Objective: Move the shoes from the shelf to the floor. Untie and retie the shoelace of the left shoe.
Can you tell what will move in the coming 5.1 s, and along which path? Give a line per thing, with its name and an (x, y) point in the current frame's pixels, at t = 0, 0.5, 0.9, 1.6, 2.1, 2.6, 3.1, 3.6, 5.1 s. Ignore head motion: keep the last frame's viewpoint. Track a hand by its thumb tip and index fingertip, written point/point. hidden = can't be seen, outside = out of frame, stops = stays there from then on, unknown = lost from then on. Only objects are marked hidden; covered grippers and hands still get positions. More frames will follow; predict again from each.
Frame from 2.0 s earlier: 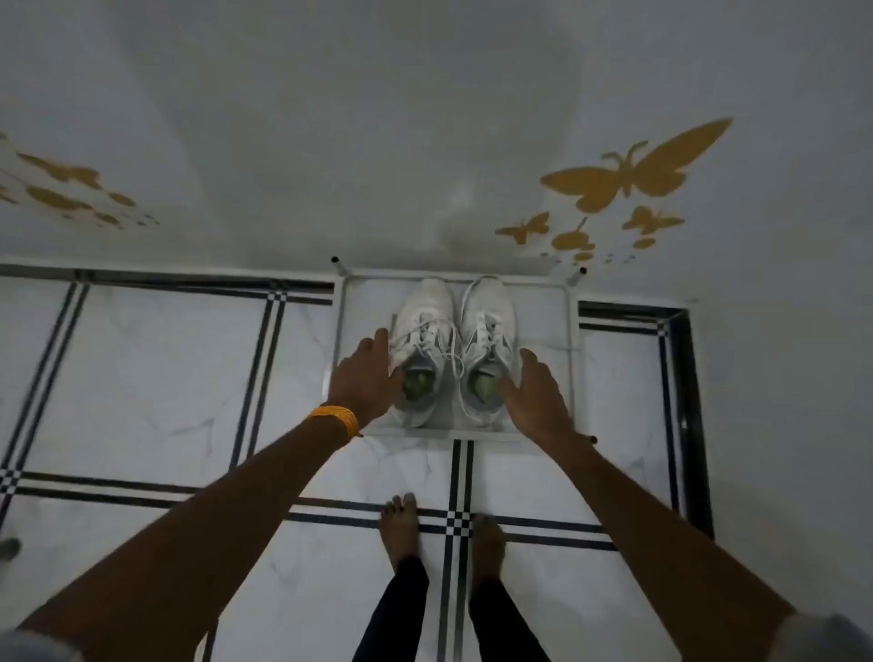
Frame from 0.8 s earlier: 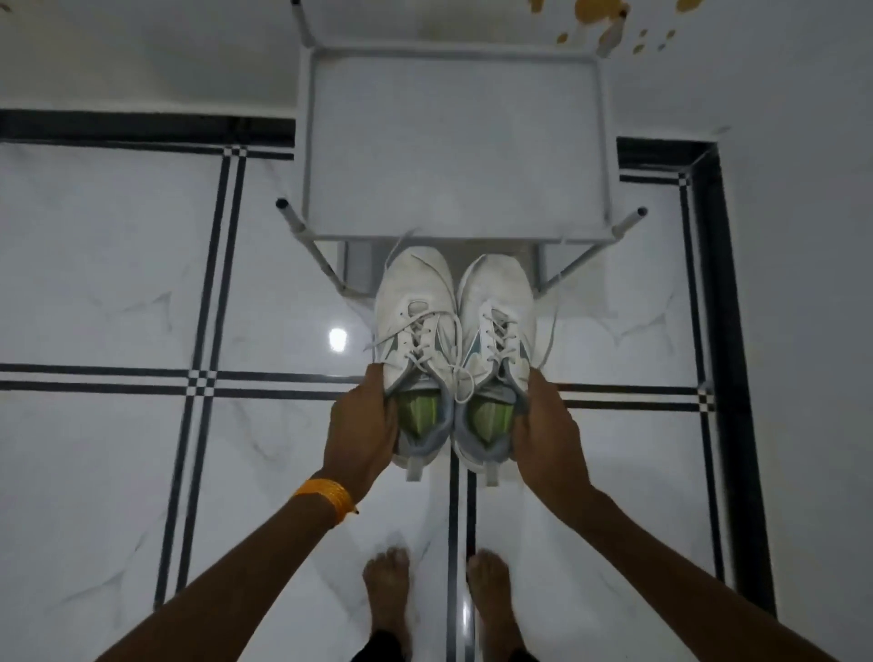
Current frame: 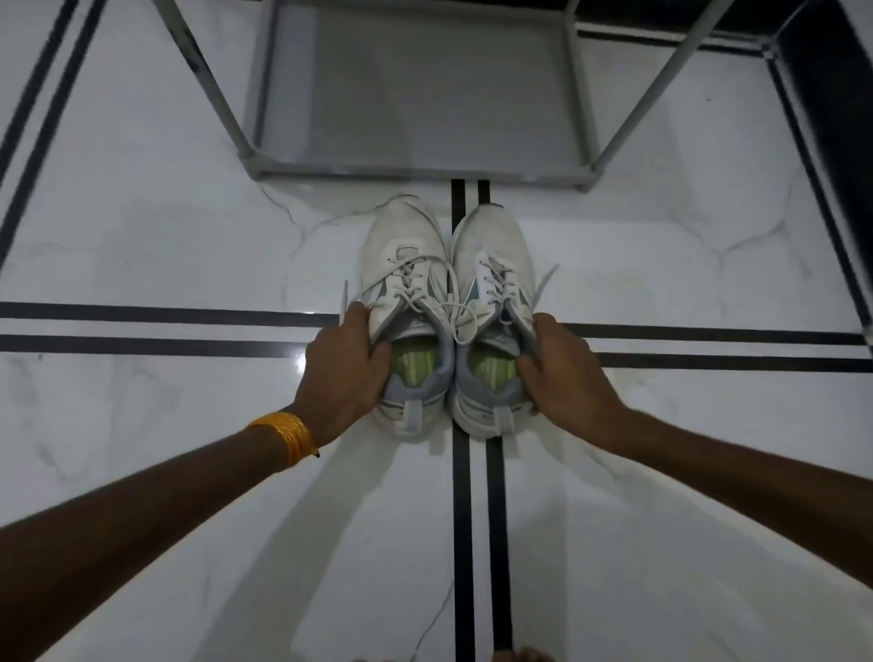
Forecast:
white sneaker with green insole: (408, 317) (407, 333) (406, 345) (410, 367) (415, 379) (415, 388) (414, 378) (411, 379) (413, 345)
white sneaker with green insole: (491, 322) (502, 366) stops
left hand: (385, 332)/(374, 325) (387, 299)/(382, 300) (401, 310)/(374, 329) (304, 219)/(269, 280) (490, 255)/(444, 246) (425, 190)/(424, 212) (438, 169)/(428, 131) (444, 161)/(457, 191) (366, 350)/(388, 306)
right hand: (518, 351)/(524, 347) (449, 306)/(442, 308) (425, 317)/(452, 330) (469, 282)/(503, 318) (467, 144)/(486, 190) (481, 149)/(500, 191) outside (432, 223)/(449, 180) (462, 339)/(466, 327)

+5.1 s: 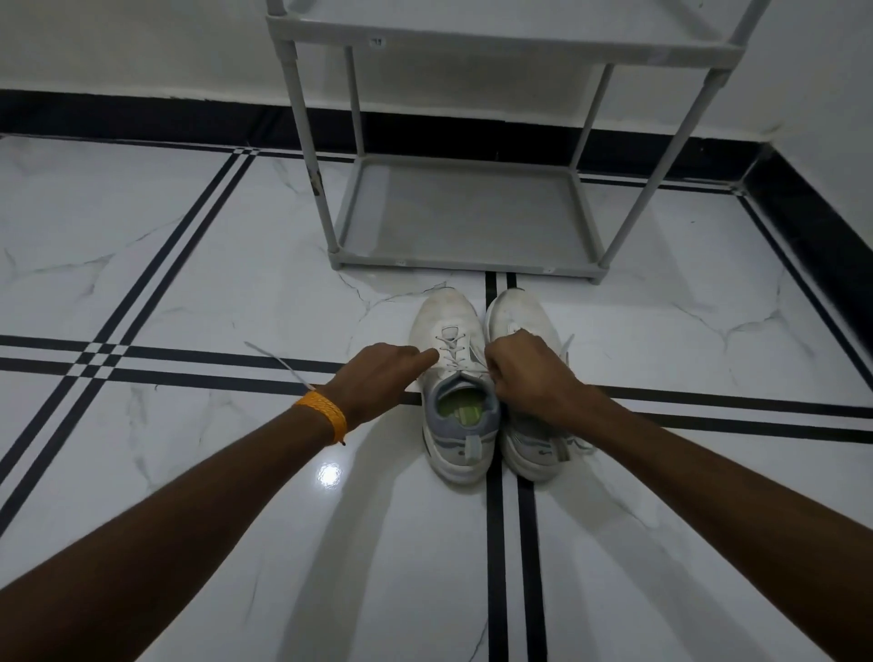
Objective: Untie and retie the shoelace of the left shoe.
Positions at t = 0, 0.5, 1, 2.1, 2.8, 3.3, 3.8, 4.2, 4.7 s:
left hand: (415, 387)/(435, 351) (433, 326)/(430, 353) (444, 330)/(454, 334) (469, 345)/(454, 343) (458, 346)/(455, 349) (453, 342)/(463, 356) (416, 345)/(424, 344) (410, 355)/(412, 360) (378, 379)/(377, 379)
right hand: (496, 378)/(500, 370) (493, 312)/(483, 329) (466, 343)/(460, 334) (465, 346)/(453, 337) (467, 345)/(472, 333) (454, 351)/(464, 341) (491, 348)/(506, 355) (503, 361)/(513, 371) (523, 365)/(516, 349)

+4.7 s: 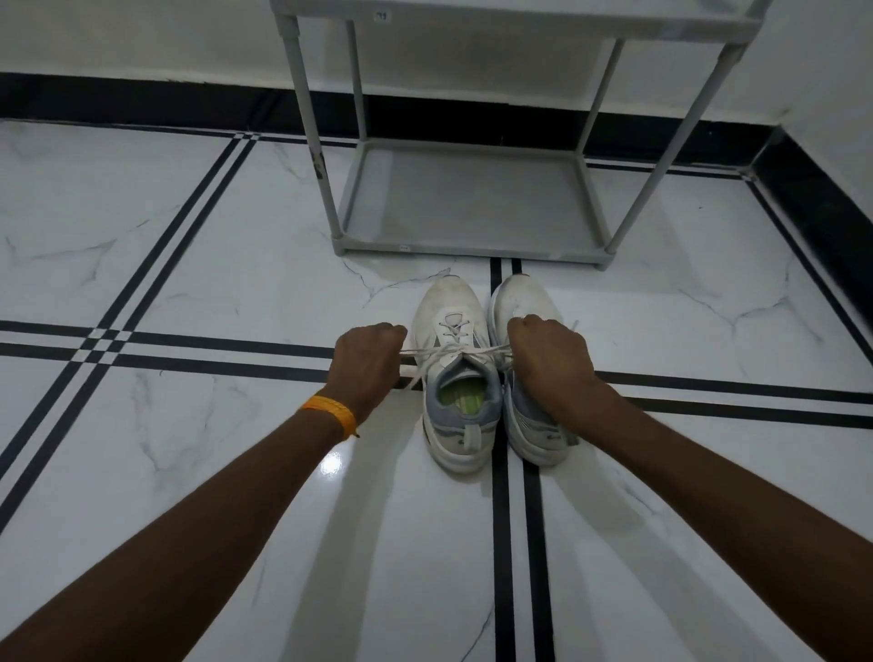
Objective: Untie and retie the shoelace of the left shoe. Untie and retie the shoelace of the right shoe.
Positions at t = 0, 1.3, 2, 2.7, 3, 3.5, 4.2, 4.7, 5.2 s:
white sneaker with green insole: (456, 374) (456, 377) (430, 377) (422, 403) stops
white sneaker with green insole: (532, 374) (532, 374) (532, 374) (551, 372) (557, 374) (553, 373) (529, 388) (538, 397) (539, 396)
left hand: (382, 364)/(382, 364) (432, 370)/(430, 361) (380, 381)/(393, 357) (521, 357)/(519, 361) (520, 343)/(525, 355) (537, 375)/(514, 361) (490, 318)/(455, 346) (549, 308)/(524, 301) (517, 259)/(522, 291)
right hand: (530, 350)/(522, 334) (490, 375)/(488, 371) (475, 372)/(470, 354) (582, 356)/(574, 367) (591, 355)/(591, 361) (552, 361)/(591, 372) (560, 323)/(580, 356) (544, 241)/(548, 261) (538, 285)/(545, 302)

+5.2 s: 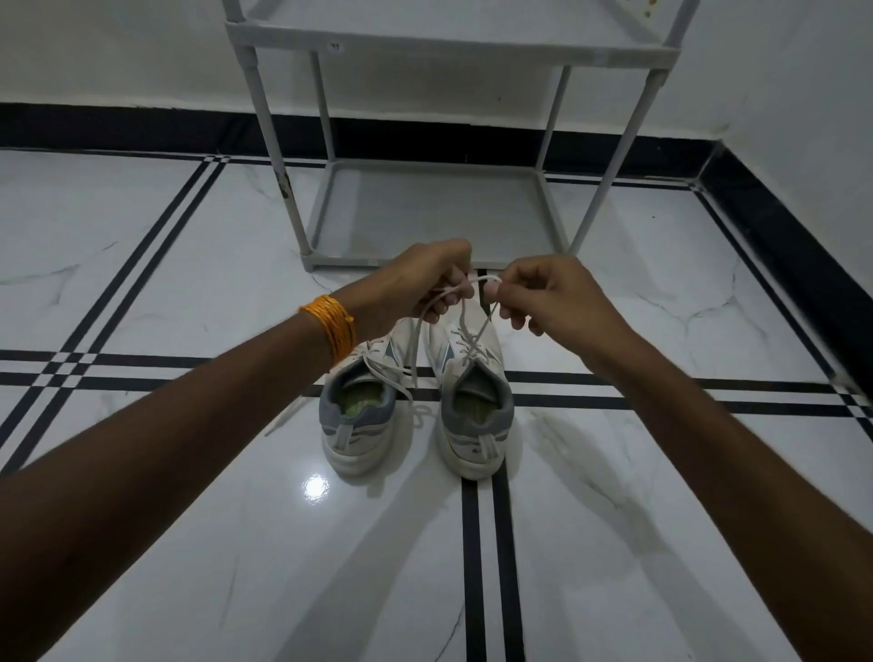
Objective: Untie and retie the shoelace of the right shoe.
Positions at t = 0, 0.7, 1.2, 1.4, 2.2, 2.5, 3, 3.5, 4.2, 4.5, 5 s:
left hand: (468, 267)/(475, 296) (501, 281)/(484, 260) (483, 274)/(487, 293) (477, 276)/(481, 286) (461, 362)/(465, 350) (458, 355)/(456, 356) (444, 370)/(436, 362) (442, 320)/(451, 341) (467, 337)/(462, 334) (478, 350)/(462, 332) (474, 343)/(461, 340)
right hand: (487, 290)/(496, 306) (522, 233)/(519, 233) (478, 290)/(488, 286) (493, 295)/(504, 308) (492, 363)/(494, 361) (492, 360)/(495, 363) (504, 369)/(505, 374) (490, 323)/(483, 339) (477, 334)/(482, 334) (471, 341)/(476, 340) (473, 352)/(468, 339)

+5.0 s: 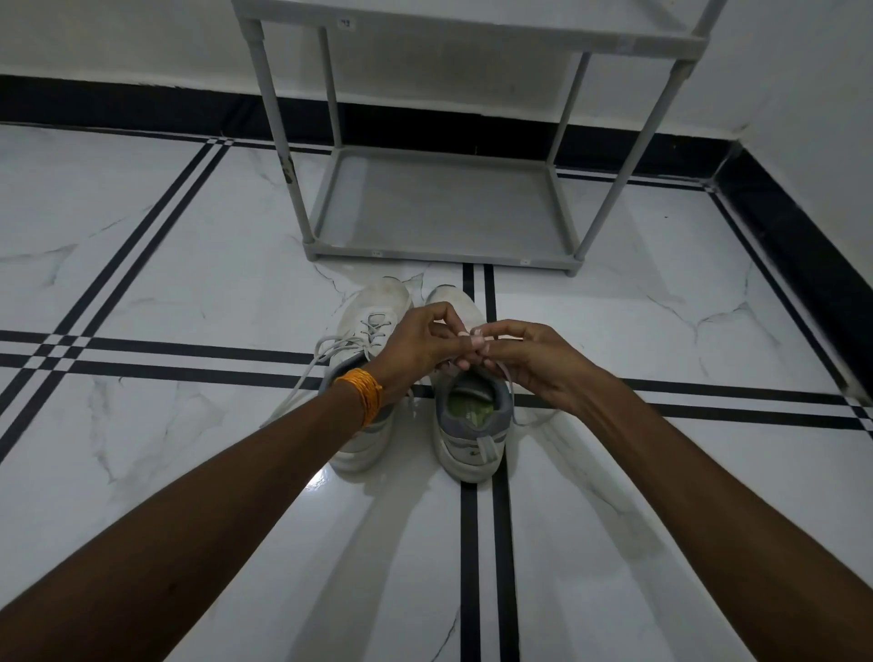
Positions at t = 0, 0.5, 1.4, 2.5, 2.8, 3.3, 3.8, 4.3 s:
left hand: (480, 341)/(466, 338) (475, 346)/(459, 339) (474, 343)/(473, 343) (435, 348)/(436, 346) (425, 336)/(426, 333) (420, 334)/(419, 321) (405, 331)/(399, 330) (401, 338)/(394, 336)
right hand: (478, 350)/(474, 337) (475, 346)/(473, 344) (488, 352)/(487, 350) (523, 364)/(523, 374) (517, 353)/(513, 353) (516, 369)/(521, 366) (507, 374)/(530, 398) (520, 380)/(534, 402)

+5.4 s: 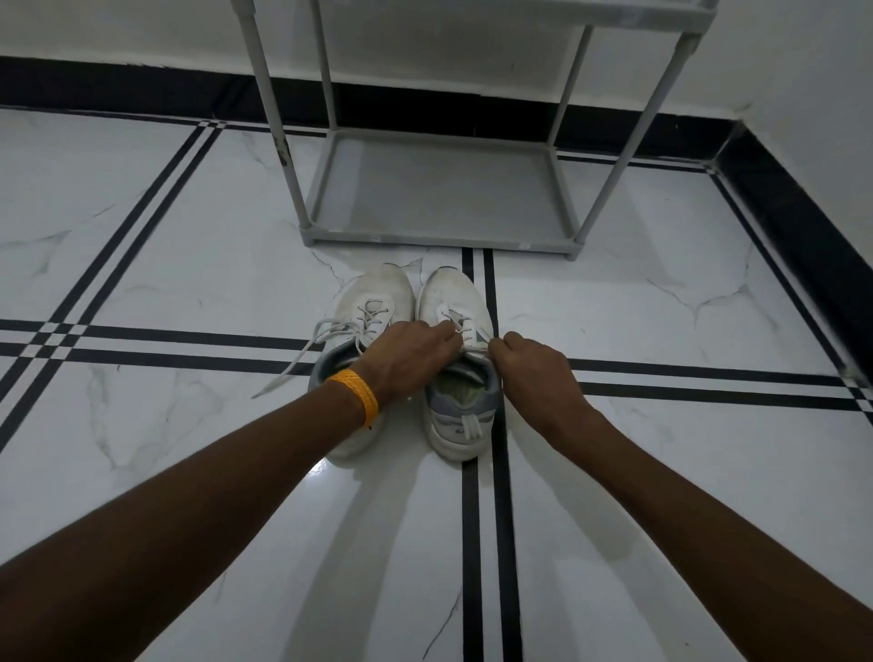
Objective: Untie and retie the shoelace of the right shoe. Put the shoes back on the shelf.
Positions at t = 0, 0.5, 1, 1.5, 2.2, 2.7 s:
white sneaker with green insole: (363, 344) (363, 344) (379, 338) outside hidden outside
white sneaker with green insole: (458, 364) (462, 367) (456, 354) (527, 239) outside outside
left hand: (451, 353)/(450, 344) (445, 343)/(452, 319) (358, 351)/(350, 340) (390, 238)/(382, 204) outside outside
right hand: (511, 398)/(509, 374) (498, 353)/(507, 357) (477, 352)/(488, 349) (572, 253)/(566, 251) outside outside

